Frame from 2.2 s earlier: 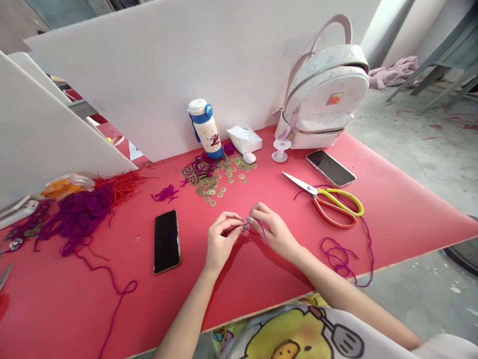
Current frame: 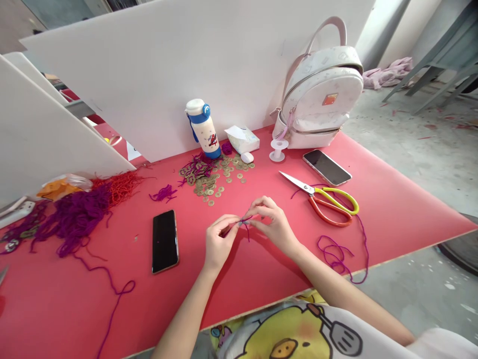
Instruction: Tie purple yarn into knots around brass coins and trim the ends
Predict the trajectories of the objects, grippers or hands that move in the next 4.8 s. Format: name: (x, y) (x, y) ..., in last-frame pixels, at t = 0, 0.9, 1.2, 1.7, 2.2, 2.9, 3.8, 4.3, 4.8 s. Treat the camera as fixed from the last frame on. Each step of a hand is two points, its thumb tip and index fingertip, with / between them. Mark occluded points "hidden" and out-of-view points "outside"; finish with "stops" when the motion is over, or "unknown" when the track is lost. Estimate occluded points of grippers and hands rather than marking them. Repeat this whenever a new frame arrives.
left hand: (240, 222)/(244, 224) (239, 223)/(245, 224) (237, 222)/(243, 223) (240, 224)/(246, 226) (238, 221)/(243, 223) (238, 221)/(240, 221) (241, 223)/(242, 223) (239, 221)/(240, 223) (244, 222)/(234, 223)
right hand: (245, 217)/(243, 220) (244, 219)/(244, 220) (245, 219)/(243, 223) (243, 220)/(245, 223) (248, 216)/(244, 215) (242, 222)/(243, 221) (241, 228)/(239, 219) (246, 218)/(247, 226) (247, 216)/(247, 227)

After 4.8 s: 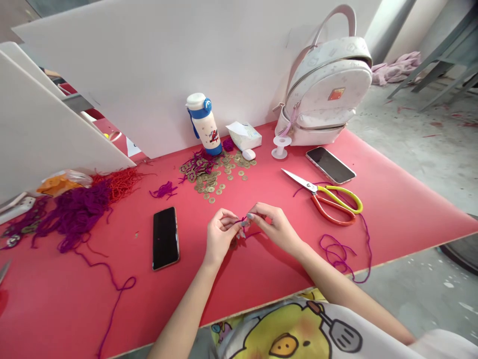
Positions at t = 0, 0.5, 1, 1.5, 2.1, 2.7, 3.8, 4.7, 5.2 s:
left hand: (245, 220)/(235, 220) (246, 221)/(237, 226) (245, 220)/(246, 221) (240, 216)/(239, 220) (245, 222)/(241, 229) (246, 222)/(244, 226) (234, 215)/(234, 216) (238, 218)/(237, 219) (246, 222)/(247, 222)
right hand: (249, 213)/(249, 225) (255, 206)/(255, 221) (261, 200)/(259, 211) (243, 222)/(241, 225) (248, 217)/(246, 223) (243, 225)/(246, 229) (242, 229)/(236, 232) (244, 228)/(238, 232) (253, 210)/(251, 219)

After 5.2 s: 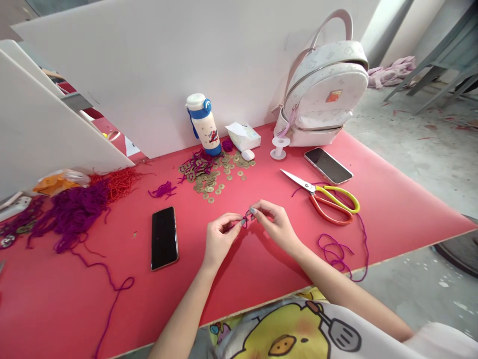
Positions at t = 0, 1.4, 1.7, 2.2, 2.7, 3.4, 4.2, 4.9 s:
right hand: (252, 209)/(250, 218) (246, 216)/(247, 222) (251, 212)/(249, 216) (250, 214)/(246, 218) (248, 215)/(243, 215) (254, 206)/(253, 215) (241, 228)/(243, 231) (253, 210)/(259, 226)

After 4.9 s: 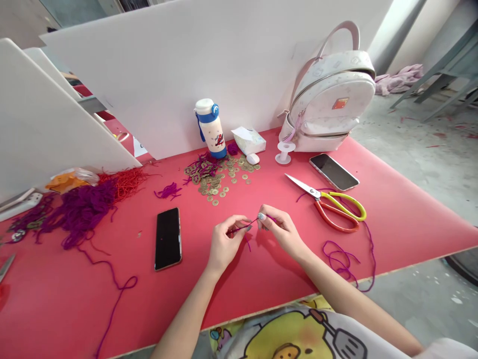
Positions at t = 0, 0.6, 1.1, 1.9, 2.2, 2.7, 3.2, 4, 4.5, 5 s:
left hand: (249, 226)/(250, 224) (240, 218)/(242, 223) (244, 221)/(245, 228) (248, 224)/(249, 229) (241, 218)/(240, 219) (237, 218)/(238, 219) (245, 224)/(251, 225) (244, 224)/(249, 228) (246, 224)/(250, 228) (244, 223)/(248, 225)
right hand: (259, 213)/(264, 229) (244, 228)/(243, 236) (252, 220)/(250, 227) (252, 219)/(251, 230) (246, 233)/(242, 243) (248, 235)/(241, 243) (259, 215)/(256, 229) (251, 219)/(249, 222) (249, 221)/(252, 224) (254, 215)/(253, 218)

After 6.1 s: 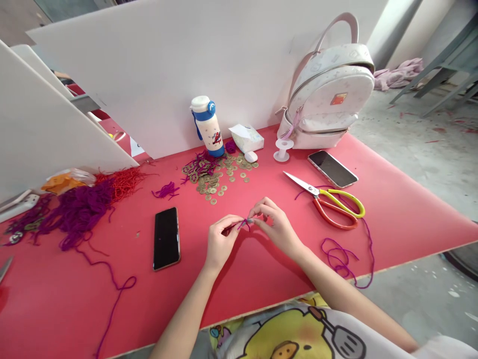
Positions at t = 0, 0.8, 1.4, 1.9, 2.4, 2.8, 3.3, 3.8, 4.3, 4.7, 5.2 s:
left hand: (241, 222)/(247, 224) (243, 222)/(246, 222) (241, 220)/(239, 218) (244, 223)/(243, 223) (248, 225)/(247, 224) (246, 226)/(245, 222) (249, 228)/(250, 221) (238, 218)/(239, 221) (242, 221)/(243, 228) stops
right hand: (253, 217)/(249, 220) (252, 215)/(252, 219) (243, 230)/(243, 236) (245, 233)/(243, 236) (251, 219)/(257, 230) (257, 213)/(264, 227) (261, 205)/(265, 220) (246, 225)/(243, 234) (250, 220)/(250, 225) (246, 224)/(250, 231) (245, 228)/(244, 238)

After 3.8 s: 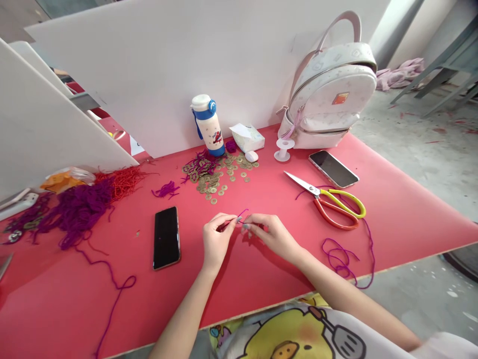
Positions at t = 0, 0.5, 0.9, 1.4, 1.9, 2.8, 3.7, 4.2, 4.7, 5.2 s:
purple yarn strand with brass coin: (240, 220) (244, 223) (246, 225) (241, 226) (237, 224) (246, 219) (246, 218) (246, 224) (247, 227) (246, 222)
left hand: (238, 218)/(240, 221) (243, 221)/(244, 228) (241, 220)/(243, 225) (241, 221)/(242, 224) (235, 215)/(236, 216) (242, 221)/(245, 220) (242, 222)/(247, 224) (243, 223)/(250, 226) (246, 224)/(250, 229) (241, 221)/(247, 223)
right hand: (246, 225)/(244, 234) (251, 220)/(250, 225) (246, 224)/(250, 231) (246, 228)/(244, 238) (245, 233)/(241, 239) (256, 216)/(252, 224) (254, 214)/(248, 216) (250, 218)/(249, 221) (249, 220)/(250, 225) (253, 215)/(250, 216)

